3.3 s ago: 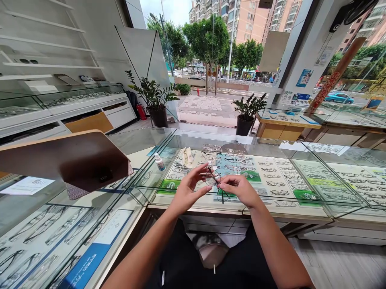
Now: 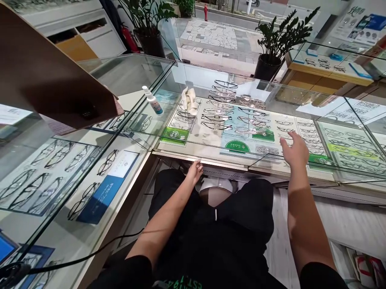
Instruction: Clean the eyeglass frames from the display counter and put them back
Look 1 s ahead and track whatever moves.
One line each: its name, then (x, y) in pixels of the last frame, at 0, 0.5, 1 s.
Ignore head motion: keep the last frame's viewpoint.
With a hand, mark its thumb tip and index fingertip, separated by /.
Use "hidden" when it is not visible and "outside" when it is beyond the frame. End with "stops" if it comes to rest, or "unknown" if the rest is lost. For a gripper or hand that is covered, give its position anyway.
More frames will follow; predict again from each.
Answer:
white counter drawer: (202, 164) (193, 176) (193, 176)
left hand: (202, 159)/(199, 164) (203, 193)/(200, 194) (184, 155)/(172, 134)
right hand: (282, 139)/(287, 132) (282, 132)/(284, 130) (253, 100)/(253, 99)

